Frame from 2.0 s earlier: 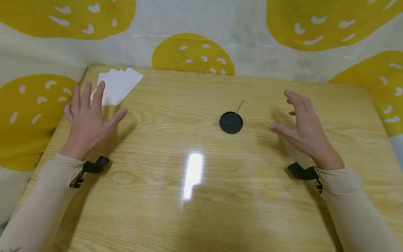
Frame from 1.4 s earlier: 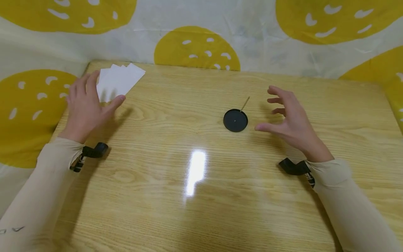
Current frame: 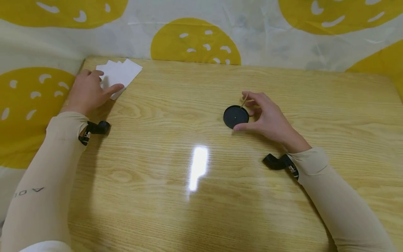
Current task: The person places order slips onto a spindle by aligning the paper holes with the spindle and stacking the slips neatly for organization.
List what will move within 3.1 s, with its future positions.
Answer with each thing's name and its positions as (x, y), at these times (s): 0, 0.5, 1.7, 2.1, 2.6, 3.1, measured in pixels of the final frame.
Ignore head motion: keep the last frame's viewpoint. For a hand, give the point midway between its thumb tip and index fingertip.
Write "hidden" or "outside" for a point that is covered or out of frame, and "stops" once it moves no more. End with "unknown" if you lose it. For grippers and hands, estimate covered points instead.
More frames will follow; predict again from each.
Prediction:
white paper order slip: (125, 77) (125, 77) (123, 77) (119, 75) (118, 72) (125, 74)
left hand: (114, 80) (117, 87) (113, 77) (110, 75) (111, 75) (117, 78)

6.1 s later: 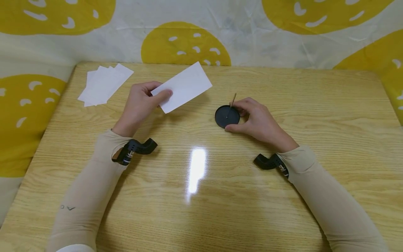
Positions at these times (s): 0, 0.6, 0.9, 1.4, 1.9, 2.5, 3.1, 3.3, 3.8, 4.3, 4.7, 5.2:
white paper order slip: (182, 87) (187, 86) (191, 86) (197, 87) (204, 85) (208, 87) (207, 88) (207, 90) (208, 89) (208, 89) (208, 91) (207, 94)
left hand: (175, 91) (179, 89) (182, 89) (187, 89) (191, 90) (192, 94) (192, 94) (193, 95) (194, 96) (194, 96) (194, 98) (193, 99)
right hand: (232, 117) (244, 95) (247, 85) (237, 84) (242, 84) (247, 87) (245, 91) (244, 92) (245, 94) (245, 95) (245, 96) (243, 98)

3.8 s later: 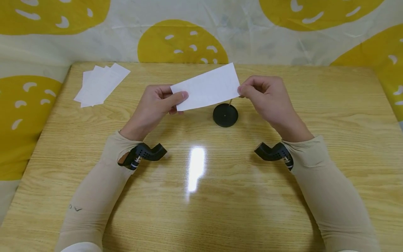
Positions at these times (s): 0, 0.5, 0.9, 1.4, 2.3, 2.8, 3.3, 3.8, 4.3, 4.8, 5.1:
white paper order slip: (206, 87) (206, 88) (206, 89) (205, 92) (204, 100) (204, 105) (204, 110) (204, 115) (204, 117) stops
left hand: (192, 95) (192, 94) (192, 97) (191, 98) (192, 108) (192, 114) (193, 118) (194, 125) stops
right hand: (243, 91) (243, 92) (243, 94) (241, 96) (238, 101) (237, 104) (236, 109) (235, 112) stops

